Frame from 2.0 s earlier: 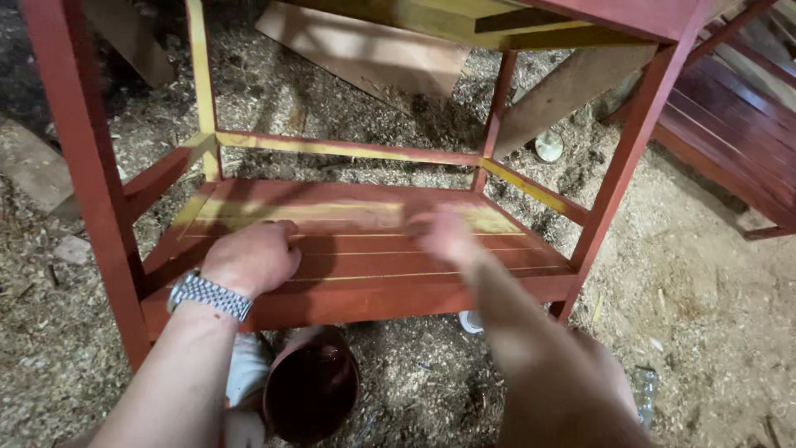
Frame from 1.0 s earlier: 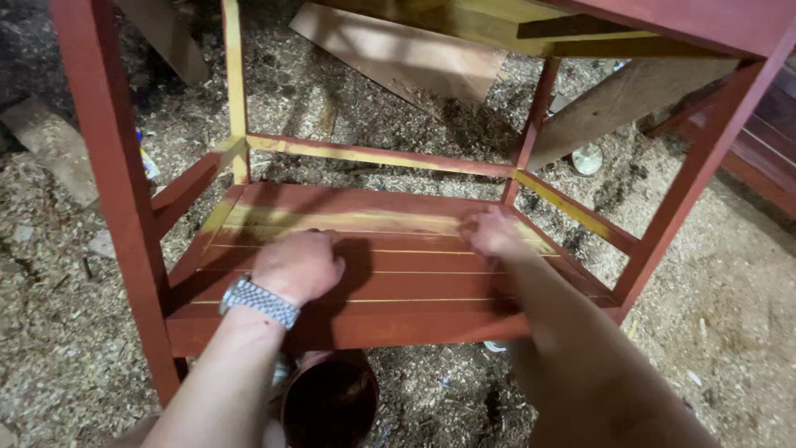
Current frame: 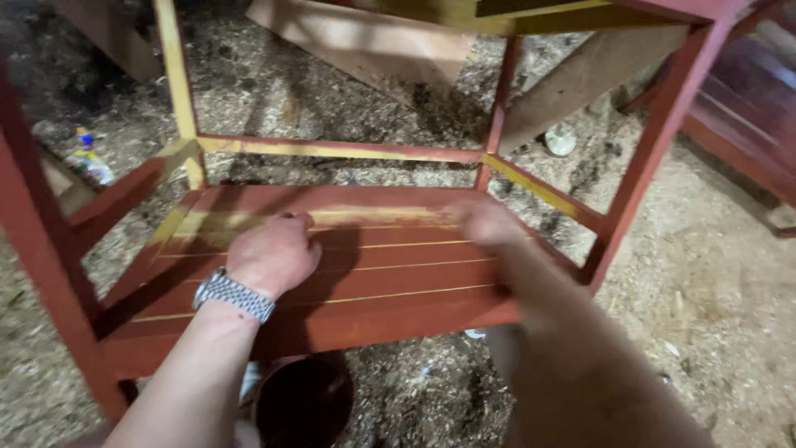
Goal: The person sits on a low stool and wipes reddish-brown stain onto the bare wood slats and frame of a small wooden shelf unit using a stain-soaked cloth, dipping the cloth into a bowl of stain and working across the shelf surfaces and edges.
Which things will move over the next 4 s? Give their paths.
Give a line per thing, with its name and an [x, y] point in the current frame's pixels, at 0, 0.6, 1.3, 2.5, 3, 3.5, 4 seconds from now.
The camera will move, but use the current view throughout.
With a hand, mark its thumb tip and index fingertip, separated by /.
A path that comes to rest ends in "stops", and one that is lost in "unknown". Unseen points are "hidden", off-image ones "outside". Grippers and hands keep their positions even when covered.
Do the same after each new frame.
stain-soaked reddish-brown cloth: [458, 215] [511, 225] [368, 234] [357, 361] [364, 353] [371, 345] [379, 336]
round bowl of stain: [305, 398] [305, 398] [305, 398] [360, 360] [409, 429] [413, 434] [363, 332]
left hand: [313, 245]/[303, 230] [302, 238]/[296, 218] [288, 213]/[292, 203] [334, 350]/[316, 337] [368, 384]/[357, 360] [380, 384]/[367, 359] [326, 337]/[310, 324]
right hand: [461, 225]/[462, 223] [498, 238]/[491, 223] [375, 213]/[365, 201] [343, 351]/[350, 324] [353, 349]/[329, 324] [379, 350]/[355, 323] [379, 332]/[391, 298]

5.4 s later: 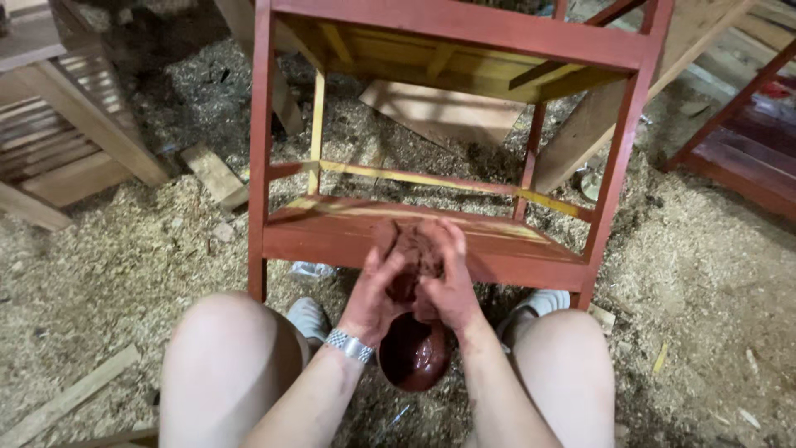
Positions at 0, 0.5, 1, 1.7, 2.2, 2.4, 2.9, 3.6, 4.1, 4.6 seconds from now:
stain-soaked reddish-brown cloth: [410, 259] [442, 243] [412, 197] [435, 242] [321, 224] [376, 234] [336, 227] [392, 247] [509, 254] [418, 244]
left hand: [387, 256]/[397, 235] [425, 260]/[442, 229] [373, 206]/[371, 195] [372, 280]/[370, 285] [330, 214]/[330, 213] [315, 224]/[318, 221] [338, 232]/[340, 230] [366, 242]/[358, 238] [369, 252]/[356, 249] [383, 256]/[377, 250]
right hand: [426, 271]/[431, 232] [445, 241]/[461, 218] [408, 220]/[429, 171] [423, 236]/[419, 230] [325, 246]/[323, 244] [383, 242]/[377, 239] [346, 242]/[342, 237] [405, 247]/[408, 248] [502, 253]/[506, 255] [431, 249]/[427, 246]

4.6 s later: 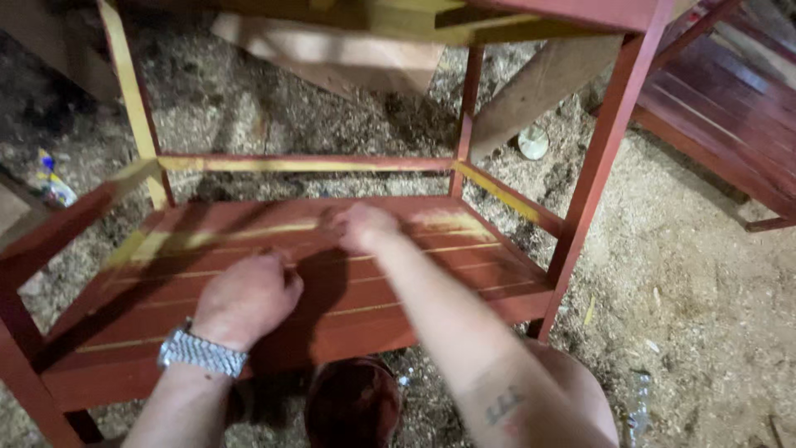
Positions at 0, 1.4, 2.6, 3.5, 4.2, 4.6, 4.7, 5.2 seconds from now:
stain-soaked reddish-brown cloth: [338, 224] [376, 221] [491, 188] [483, 214] [486, 194] [482, 196] [491, 194] [481, 196]
left hand: [294, 278]/[286, 264] [328, 277]/[323, 257] [342, 271]/[341, 243] [389, 266]/[394, 247] [468, 185]/[501, 190] [503, 181]/[521, 186] [500, 188]/[513, 193] [470, 192]/[476, 193]
right hand: [355, 228]/[349, 223] [388, 230]/[382, 225] [485, 220]/[479, 200] [487, 232]/[488, 213] [472, 201]/[495, 178] [499, 209]/[506, 187] [494, 219]/[497, 191] [480, 209]/[481, 193]

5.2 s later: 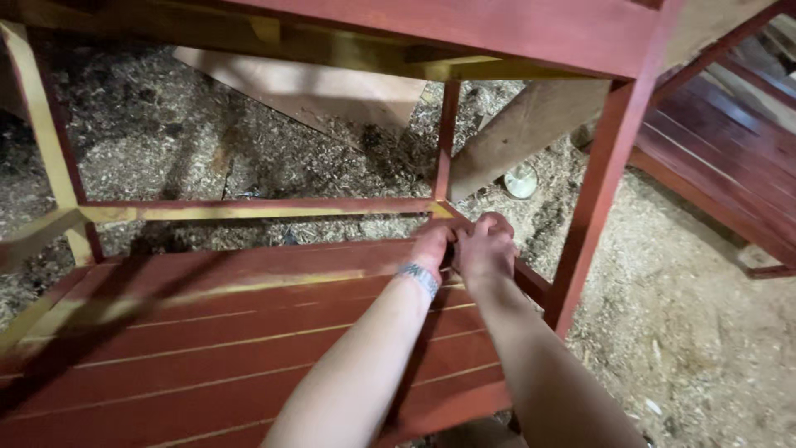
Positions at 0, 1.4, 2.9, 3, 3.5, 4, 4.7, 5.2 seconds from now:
stain-soaked reddish-brown cloth: [466, 234] [464, 291] [249, 204] [235, 200] [249, 212] [387, 210] [381, 214] [323, 228]
left hand: [455, 229]/[461, 230] [365, 253]/[383, 255] [168, 221]/[195, 218] [146, 225]/[180, 222] [147, 227]/[193, 224] [162, 221]/[217, 219] [162, 214]/[224, 212] [208, 215]/[253, 215]
right hand: [465, 248]/[467, 230] [444, 313]/[448, 267] [259, 233]/[262, 175] [246, 231]/[244, 179] [248, 234]/[239, 217] [393, 225]/[376, 213] [378, 209]/[384, 194] [326, 214]/[320, 210]

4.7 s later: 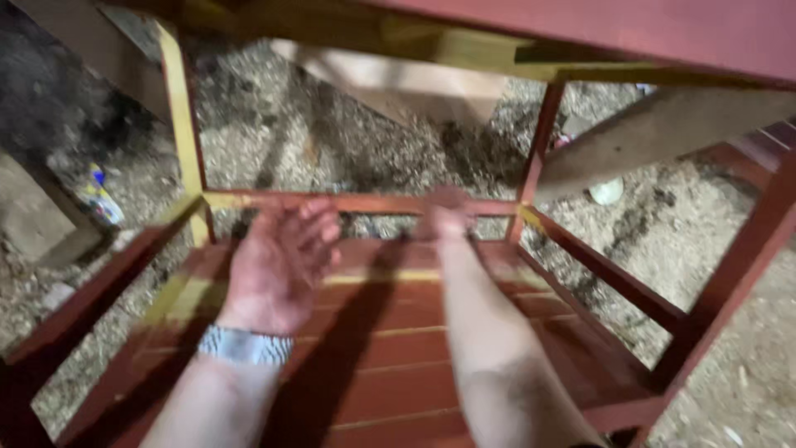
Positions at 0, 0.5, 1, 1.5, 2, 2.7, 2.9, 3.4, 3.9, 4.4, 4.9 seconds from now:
stain-soaked reddish-brown cloth: [442, 209] [390, 220] [377, 257] [443, 227] [551, 239] [536, 221] [556, 238] [530, 216] [479, 229] [492, 218] [495, 213]
left hand: [271, 202]/[320, 203] [303, 204]/[338, 206] [366, 219]/[370, 205] [376, 238]/[370, 230] [392, 262]/[380, 257] [381, 271]/[365, 265] [396, 272]/[382, 273] [396, 275]/[393, 274] [391, 260]/[393, 255] [385, 258]/[384, 254] [387, 268]/[387, 267]
right hand: [440, 203]/[445, 189] [394, 206]/[387, 202] [384, 229]/[378, 210] [443, 257]/[447, 206] [540, 255]/[539, 233] [520, 238]/[525, 229] [539, 252]/[546, 236] [513, 224]/[517, 211] [465, 227]/[482, 204] [484, 216]/[499, 206] [493, 206]/[502, 196]

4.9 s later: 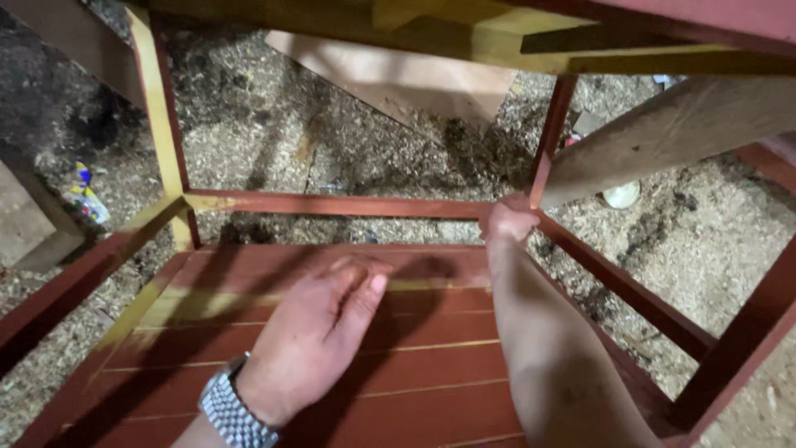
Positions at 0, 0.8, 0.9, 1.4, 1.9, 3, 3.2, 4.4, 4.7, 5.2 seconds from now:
stain-soaked reddish-brown cloth: [502, 215] [498, 220] [496, 212] [507, 211] [534, 201] [355, 208] [415, 206] [321, 195] [360, 199] [326, 188]
left hand: [378, 280]/[380, 276] [372, 283]/[380, 274] [373, 283]/[381, 276] [381, 270]/[389, 265] [390, 268]/[389, 267] [322, 247]/[297, 250] [352, 262]/[334, 270] [241, 198]/[254, 195] [271, 194]/[279, 188] [278, 162]/[279, 163]
right hand: [500, 208]/[510, 197] [488, 212]/[508, 203] [496, 200]/[513, 186] [510, 195]/[529, 159] [537, 204]/[526, 170] [355, 217]/[338, 191] [404, 237]/[403, 187] [316, 221]/[308, 186] [352, 211]/[351, 188] [342, 182]/[327, 161]

